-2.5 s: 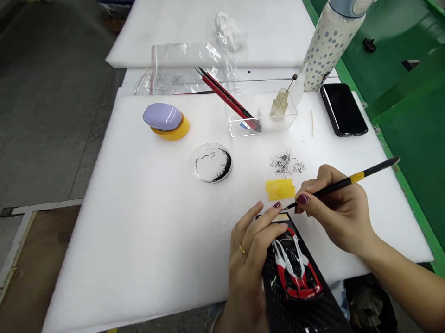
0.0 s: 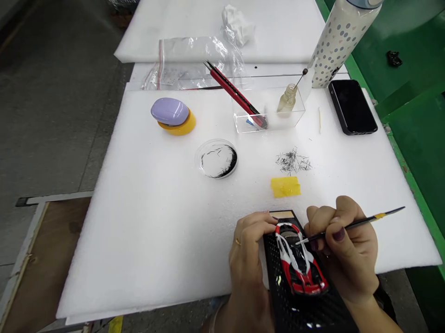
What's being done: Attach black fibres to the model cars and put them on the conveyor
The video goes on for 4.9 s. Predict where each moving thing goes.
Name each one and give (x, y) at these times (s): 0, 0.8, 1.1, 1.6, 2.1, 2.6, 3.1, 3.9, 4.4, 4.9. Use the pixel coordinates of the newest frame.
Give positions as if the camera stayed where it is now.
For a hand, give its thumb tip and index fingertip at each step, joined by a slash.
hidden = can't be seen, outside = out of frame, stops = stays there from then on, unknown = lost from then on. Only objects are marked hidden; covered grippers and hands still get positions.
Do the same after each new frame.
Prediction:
black tweezers with yellow band: (353, 225) (352, 224) (353, 225) (353, 225) (353, 225) outside (437, 304) outside outside outside
red and white model car on black base: (300, 260) (300, 261) (300, 260) (299, 260) (299, 261) (311, 260) (340, 258) outside stops
red and white model car on black base: hidden hidden hidden hidden hidden outside outside outside (400, 179) (316, 229)
left hand: (282, 237)/(278, 230) (285, 250)/(277, 231) (282, 244)/(277, 231) (283, 251)/(278, 229) (284, 244)/(280, 231) outside/(284, 231) (360, 274)/(318, 240) unknown
right hand: (329, 223)/(335, 232) (328, 225)/(337, 235) (330, 225)/(339, 236) (330, 225)/(338, 236) (330, 224)/(339, 235) (415, 217)/(404, 226) (369, 283)/(381, 273) outside unknown

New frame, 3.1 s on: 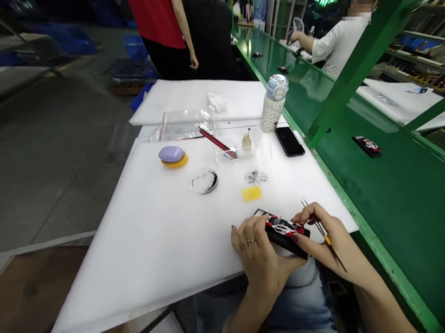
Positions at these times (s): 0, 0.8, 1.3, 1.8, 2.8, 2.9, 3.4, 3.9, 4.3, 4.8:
black tweezers with yellow band: (323, 233) (424, 196) (385, 225) (314, 276) (301, 200) (292, 215) (292, 224) (300, 220) (268, 134) (284, 160)
red and white model car on black base: (285, 230) (376, 208) (376, 208) (376, 208) hidden hidden hidden hidden hidden hidden
red and white model car on black base: (367, 145) (367, 145) (333, 180) (285, 229) (260, 250) (261, 250) (260, 251) (260, 248) (259, 248) (257, 245)
glue needle with dark ball head: (248, 133) (248, 133) (248, 133) (248, 133) (260, 206) (261, 230) (264, 230) (266, 228) (251, 128) (243, 131)
right hand: (295, 234)/(301, 228) (393, 188)/(412, 192) unknown

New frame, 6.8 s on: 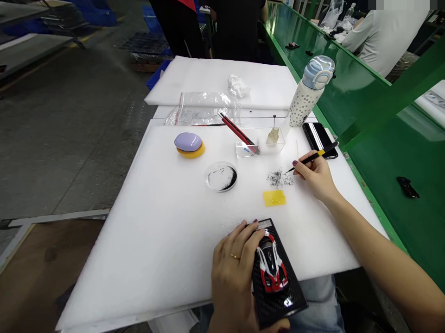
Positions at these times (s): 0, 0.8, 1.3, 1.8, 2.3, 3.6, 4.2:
black tweezers with yellow band: (314, 156) (307, 158) (310, 159) (309, 158) (317, 171) (308, 187) (318, 226)
left hand: (262, 264)/(262, 231) (254, 256)/(262, 230) (258, 261)/(263, 231) (255, 256)/(262, 230) (276, 274)/(264, 235) (264, 271)/(259, 235) (262, 254)/(260, 234)
right hand: (290, 162)/(300, 162) (289, 166)/(297, 165) (288, 165)/(298, 166) (288, 165)/(297, 165) (290, 177)/(301, 179) (280, 193)/(290, 197) (300, 224)/(311, 229)

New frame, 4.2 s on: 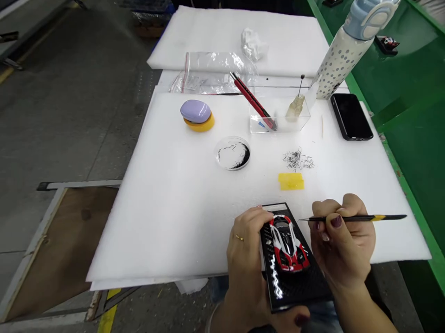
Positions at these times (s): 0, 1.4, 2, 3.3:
black tweezers with yellow band: (355, 218) (340, 221) (339, 221) (424, 278)
red and white model car on black base: (289, 245) (289, 248) (289, 247) (326, 246)
left hand: (277, 239)/(275, 219) (277, 253)/(275, 219) (273, 235)/(274, 219) (375, 291)/(308, 226)
right hand: (330, 213)/(343, 220) (314, 222)/(325, 227) (315, 223)/(326, 227) (392, 248)/(371, 239)

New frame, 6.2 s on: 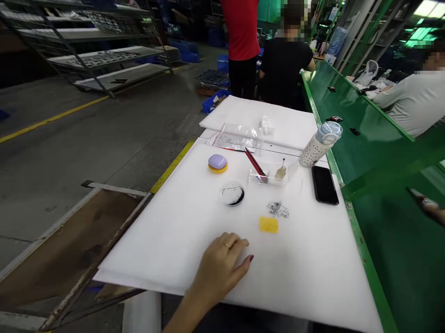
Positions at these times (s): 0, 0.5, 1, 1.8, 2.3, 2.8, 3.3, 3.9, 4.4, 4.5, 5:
black tweezers with yellow band: hidden (282, 328) (299, 184) (344, 259) (306, 283) (339, 288) (300, 174) (296, 188) (294, 187) (291, 188) (287, 191)
red and white model car on black base: hidden (256, 285) (253, 278) (257, 273) (257, 276) (257, 278) (256, 279) (253, 270) stops
glue needle with dark ball head: (283, 164) (283, 164) (283, 164) (293, 238) (274, 274) (293, 251) (283, 169) stops
left hand: (248, 251)/(249, 248) outside/(253, 243) (240, 330)/(252, 247) outside/(255, 243) unknown

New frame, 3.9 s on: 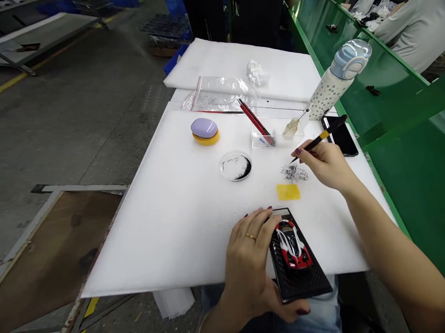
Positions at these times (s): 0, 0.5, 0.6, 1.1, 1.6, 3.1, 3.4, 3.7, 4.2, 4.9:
black tweezers with yellow band: (318, 140) (311, 142) (309, 143) (304, 147) (334, 185) (336, 222) stops
left hand: (318, 316)/(280, 219) (317, 318)/(279, 219) (319, 317)/(279, 219) (318, 322)/(278, 219) (317, 317)/(280, 218) (298, 277)/(278, 220) (291, 267)/(278, 220) (291, 268)/(278, 220) (293, 268)/(277, 220) (288, 264)/(277, 221)
right hand: (291, 150)/(295, 158) (291, 152)/(299, 149) (289, 153)/(296, 151) (285, 159)/(288, 160) (306, 189)/(313, 190) (323, 224)/(328, 228) (317, 223)/(323, 227) stops

